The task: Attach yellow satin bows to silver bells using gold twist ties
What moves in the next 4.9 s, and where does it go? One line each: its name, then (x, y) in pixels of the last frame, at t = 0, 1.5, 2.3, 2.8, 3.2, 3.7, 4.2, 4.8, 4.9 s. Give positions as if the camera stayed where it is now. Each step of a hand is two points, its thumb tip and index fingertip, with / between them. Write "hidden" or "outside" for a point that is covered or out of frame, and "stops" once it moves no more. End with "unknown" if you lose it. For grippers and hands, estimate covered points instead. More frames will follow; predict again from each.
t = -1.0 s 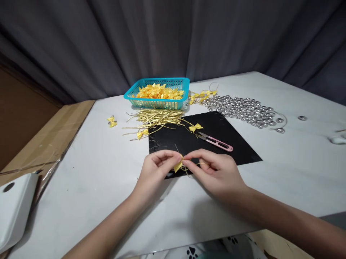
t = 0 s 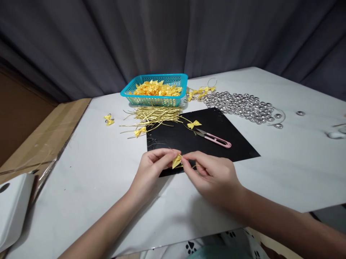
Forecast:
yellow satin bow with silver bell: (177, 160) (173, 155) (173, 150) (177, 143) (182, 143) (180, 148) (177, 146) (180, 149) (181, 150)
thin gold tie strand: (181, 163) (178, 162) (206, 143) (183, 153) (190, 154) (184, 159) stops
left hand: (179, 152)/(181, 154) (173, 147)/(173, 146) (169, 141)/(168, 142) (177, 151)/(171, 144) (181, 155)/(182, 160) (180, 151)/(178, 156) (176, 149)/(175, 156) (178, 151)/(178, 157) (179, 152)/(179, 158)
right hand: (189, 161)/(186, 165) (173, 149)/(173, 152) (246, 106)/(253, 107) (182, 139)/(189, 146) (184, 137)/(188, 145) (184, 148)/(182, 146) (188, 168)/(190, 180) (189, 147)/(186, 146) (187, 147)/(188, 150)

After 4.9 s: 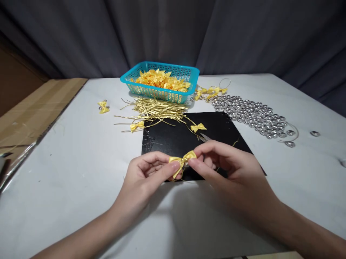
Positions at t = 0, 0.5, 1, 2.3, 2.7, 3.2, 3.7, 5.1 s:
yellow satin bow with silver bell: (182, 160) (179, 165) (178, 166) (181, 165) (181, 162) (177, 154) (175, 156) (151, 134)
thin gold tie strand: (182, 173) (180, 176) (179, 176) (184, 177) (183, 177) (179, 176) (177, 176) (210, 147)
left hand: (180, 163)/(178, 170) (180, 163)/(175, 170) (179, 169)/(175, 173) (180, 162)/(178, 170) (179, 159)/(179, 168) (176, 155)/(176, 161) (170, 152)/(172, 158) (150, 134)/(151, 138)
right hand: (190, 158)/(190, 161) (187, 165)/(187, 172) (185, 166)/(187, 173) (183, 166)/(185, 163) (181, 161)/(181, 161) (179, 159)/(179, 155) (178, 166)/(187, 169) unknown

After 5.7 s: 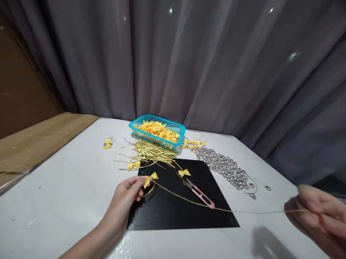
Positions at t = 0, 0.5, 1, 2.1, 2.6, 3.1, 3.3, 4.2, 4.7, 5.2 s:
yellow satin bow with silver bell: (150, 179) (160, 190) (163, 193) (165, 198) (167, 198) (168, 200) (165, 204) (160, 196) (174, 229) (166, 209)
thin gold tie strand: (222, 209) (164, 218) (170, 219) (163, 227) (164, 227) (163, 225) (161, 227) (172, 199) (177, 206) (174, 191)
left hand: (150, 178)/(150, 183) (160, 186)/(159, 192) (162, 192)/(162, 198) (165, 197)/(163, 204) (166, 199)/(166, 203) (168, 201)/(168, 206) (167, 199)/(164, 210) (160, 191)/(158, 199) (172, 224)/(173, 235) (166, 202)/(164, 212)

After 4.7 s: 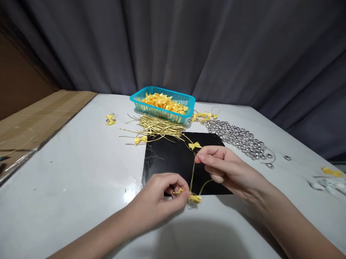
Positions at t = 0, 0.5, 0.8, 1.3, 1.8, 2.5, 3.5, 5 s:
yellow satin bow with silver bell: (189, 196) (180, 179) (171, 167) (174, 170) (179, 173) (180, 171) (168, 164) (166, 162)
thin gold tie strand: (192, 176) (188, 162) (186, 170) (174, 176) (178, 172) (187, 176) (188, 167) (186, 170)
left hand: (187, 193)/(189, 202) (179, 172)/(178, 182) (170, 162)/(169, 170) (174, 164)/(171, 172) (179, 169)/(179, 175) (180, 169)/(181, 173) (170, 160)/(168, 167) (167, 158)/(165, 165)
right hand: (196, 156)/(197, 164) (198, 151)/(198, 155) (195, 171)/(193, 177) (186, 183)/(179, 194) (179, 173)/(184, 176) (186, 172)/(184, 178) (201, 157)/(202, 159) (204, 180)/(209, 192)

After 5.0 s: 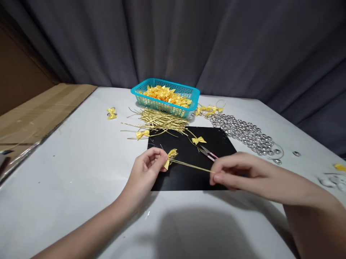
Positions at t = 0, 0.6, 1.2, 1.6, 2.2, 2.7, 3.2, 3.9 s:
yellow satin bow with silver bell: (169, 158) (197, 199) (180, 171) (177, 169) (180, 174) (182, 178) (176, 169) (177, 160)
thin gold tie strand: (191, 165) (198, 173) (193, 160) (179, 180) (188, 184) (195, 160) (175, 179) (181, 174)
left hand: (171, 154)/(169, 160) (194, 197)/(194, 206) (180, 164)/(175, 173) (179, 162)/(174, 170) (180, 172)/(179, 180) (183, 171)/(179, 181) (178, 163)/(174, 171) (176, 156)/(175, 160)
right hand: (210, 177)/(215, 189) (202, 154)/(198, 158) (216, 156)/(212, 155) (191, 198)/(190, 208) (203, 190)/(202, 200) (211, 152)/(211, 157) (187, 197)/(182, 205) (192, 184)/(184, 186)

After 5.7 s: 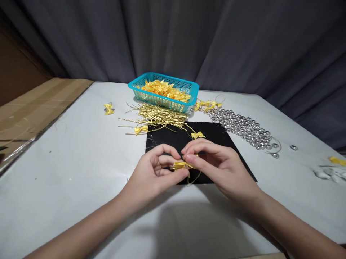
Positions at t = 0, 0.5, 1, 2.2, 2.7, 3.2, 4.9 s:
thin gold tie strand: (194, 178) (195, 173) (192, 178) (192, 178) (192, 177) (191, 177) (235, 153)
left hand: (190, 170)/(179, 161) (187, 163)/(188, 162) (183, 160)/(186, 164) (186, 165)/(183, 166) (188, 167)/(186, 165) (186, 162)/(187, 165) (182, 159)/(180, 163)

